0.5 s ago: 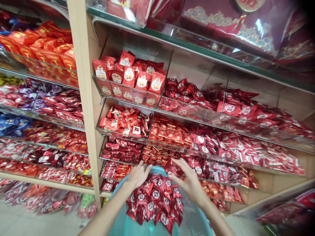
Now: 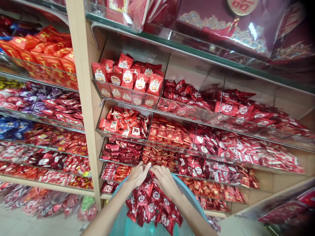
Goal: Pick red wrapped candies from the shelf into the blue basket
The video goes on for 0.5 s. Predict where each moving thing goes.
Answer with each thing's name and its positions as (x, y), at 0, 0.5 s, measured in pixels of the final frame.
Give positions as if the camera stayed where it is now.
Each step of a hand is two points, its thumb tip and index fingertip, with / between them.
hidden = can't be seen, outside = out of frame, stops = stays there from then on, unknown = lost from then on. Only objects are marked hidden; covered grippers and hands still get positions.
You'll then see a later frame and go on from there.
right hand: (156, 178)/(149, 169) (148, 184)/(145, 177)

